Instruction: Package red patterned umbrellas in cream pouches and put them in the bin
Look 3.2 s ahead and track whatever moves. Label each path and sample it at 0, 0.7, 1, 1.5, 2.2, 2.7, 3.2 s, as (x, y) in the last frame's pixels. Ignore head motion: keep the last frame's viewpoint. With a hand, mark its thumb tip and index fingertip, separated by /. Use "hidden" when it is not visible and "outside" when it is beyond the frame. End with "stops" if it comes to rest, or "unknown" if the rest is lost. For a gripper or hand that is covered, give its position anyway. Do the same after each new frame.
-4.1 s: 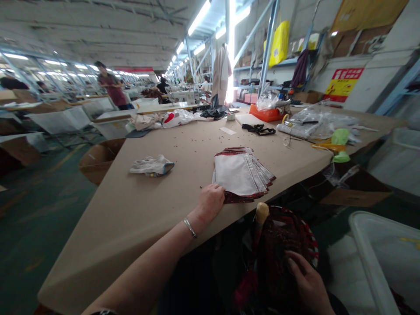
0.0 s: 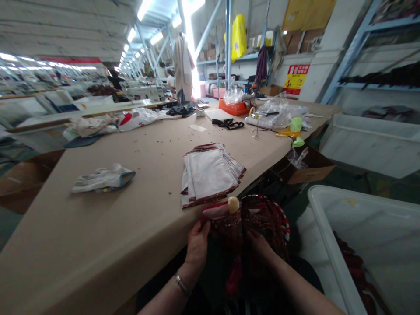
red patterned pouch with pale lining: (227, 222) (281, 191) (270, 217) (260, 240) stops
red patterned pouch with pale lining: (209, 173) (209, 173) (209, 173) (209, 173) (209, 173) (210, 173) (188, 182)
left hand: (212, 221)/(213, 220) (180, 181)/(187, 183) (200, 202)/(201, 200) (206, 202)/(206, 199) (204, 198)/(206, 199) (201, 195)/(206, 197) (194, 205)/(198, 209)
right hand: (244, 232)/(243, 233) (284, 178)/(271, 175) unknown

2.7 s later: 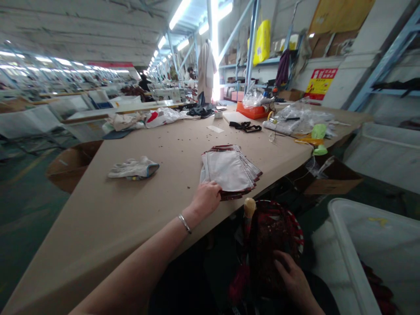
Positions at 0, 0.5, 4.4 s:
red patterned pouch with pale lining: (228, 172) (211, 177) (235, 221)
left hand: (218, 192)/(222, 194) (215, 200)/(219, 204) (224, 219)/(227, 217)
right hand: (276, 260)/(273, 254) (228, 211)/(226, 192) unknown

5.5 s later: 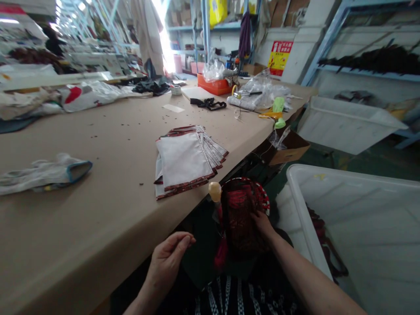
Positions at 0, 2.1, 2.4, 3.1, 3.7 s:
red patterned pouch with pale lining: (240, 217) hidden (248, 206) stops

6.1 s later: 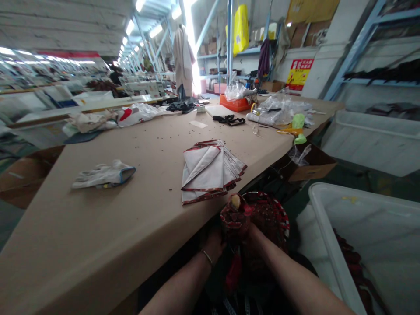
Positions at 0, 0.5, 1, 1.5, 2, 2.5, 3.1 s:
red patterned pouch with pale lining: hidden (239, 204) (241, 210) (230, 217) (261, 145) (255, 233) (261, 230)

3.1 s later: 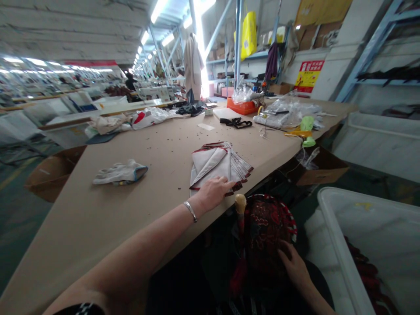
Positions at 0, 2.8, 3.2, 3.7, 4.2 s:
red patterned pouch with pale lining: (211, 167) hidden hidden (249, 204) (237, 215)

